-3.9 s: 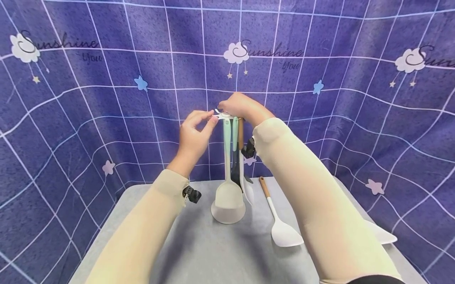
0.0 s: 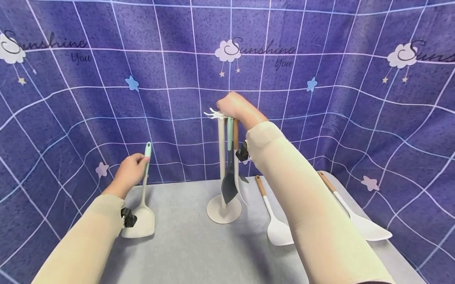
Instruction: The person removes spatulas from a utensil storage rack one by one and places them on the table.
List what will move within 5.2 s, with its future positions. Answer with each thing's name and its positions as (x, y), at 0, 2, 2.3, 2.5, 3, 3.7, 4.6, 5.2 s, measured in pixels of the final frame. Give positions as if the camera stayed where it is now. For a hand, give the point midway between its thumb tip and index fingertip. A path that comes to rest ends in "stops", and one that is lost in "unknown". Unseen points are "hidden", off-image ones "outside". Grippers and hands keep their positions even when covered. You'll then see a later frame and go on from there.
cream spatula with mint handle: (144, 192) (124, 222) (124, 221) hidden hidden hidden hidden hidden
left hand: (144, 158) (125, 207) (128, 198) (138, 185) (179, 159) (201, 126) (215, 119) (215, 118)

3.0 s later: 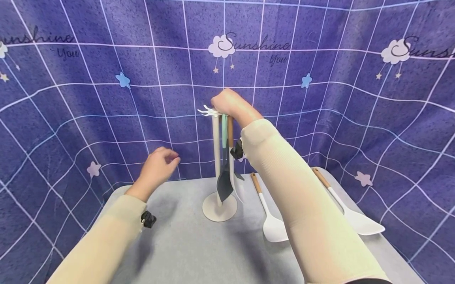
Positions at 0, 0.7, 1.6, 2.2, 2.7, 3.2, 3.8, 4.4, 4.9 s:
left hand: (173, 158) (195, 124) (209, 117) (210, 116) (210, 116) (207, 117) (202, 117) (199, 116) (197, 115)

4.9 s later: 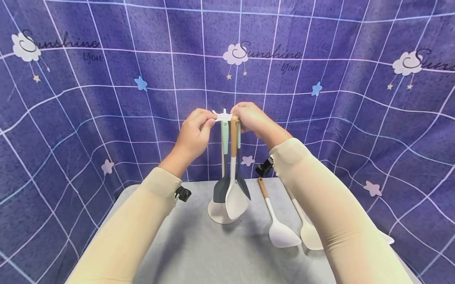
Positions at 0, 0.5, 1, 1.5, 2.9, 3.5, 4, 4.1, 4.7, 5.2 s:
left hand: (210, 119) (211, 119) (211, 120) (211, 118) (222, 139) (221, 138) (220, 139) (220, 139) (220, 140) (217, 142)
right hand: (228, 115) (219, 103) (216, 111) stops

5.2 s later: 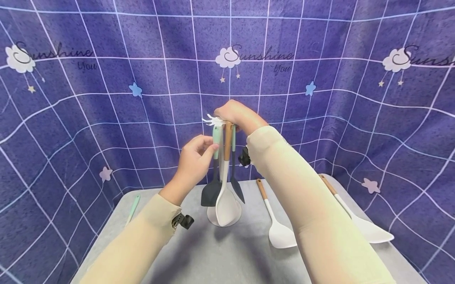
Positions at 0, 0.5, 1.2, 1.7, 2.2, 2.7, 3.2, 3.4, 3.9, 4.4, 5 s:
dark gray spatula with mint handle: (215, 168) (198, 174) (169, 192) (154, 210) (152, 218) (156, 219) (155, 219) (155, 220) (154, 222) (155, 253) (155, 253)
left hand: (213, 144) (193, 149) (163, 159) (154, 177) (151, 190) (154, 196) (154, 205) (154, 206) (153, 207) (163, 186) (198, 142)

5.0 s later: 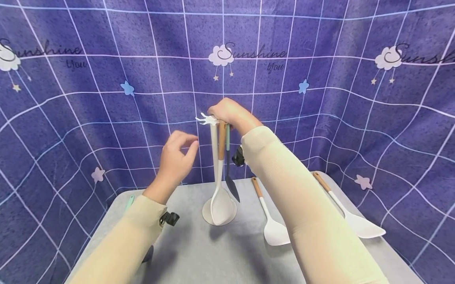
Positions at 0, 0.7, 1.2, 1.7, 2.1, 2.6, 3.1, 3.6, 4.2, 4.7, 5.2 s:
left hand: (192, 142) (208, 127) (207, 130) (205, 131) (201, 127) (197, 125) (195, 129) (197, 130) (198, 130) (201, 131) (207, 137)

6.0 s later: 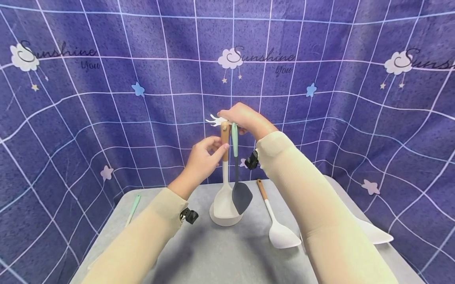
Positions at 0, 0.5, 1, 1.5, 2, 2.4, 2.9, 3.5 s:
white spatula with wooden handle: (225, 171) (225, 172) (225, 171) (224, 172) (218, 177) (204, 187) (190, 201) (184, 207)
left hand: (222, 144) (222, 144) (222, 144) (221, 144) (213, 150) (200, 157) (186, 166) (182, 169)

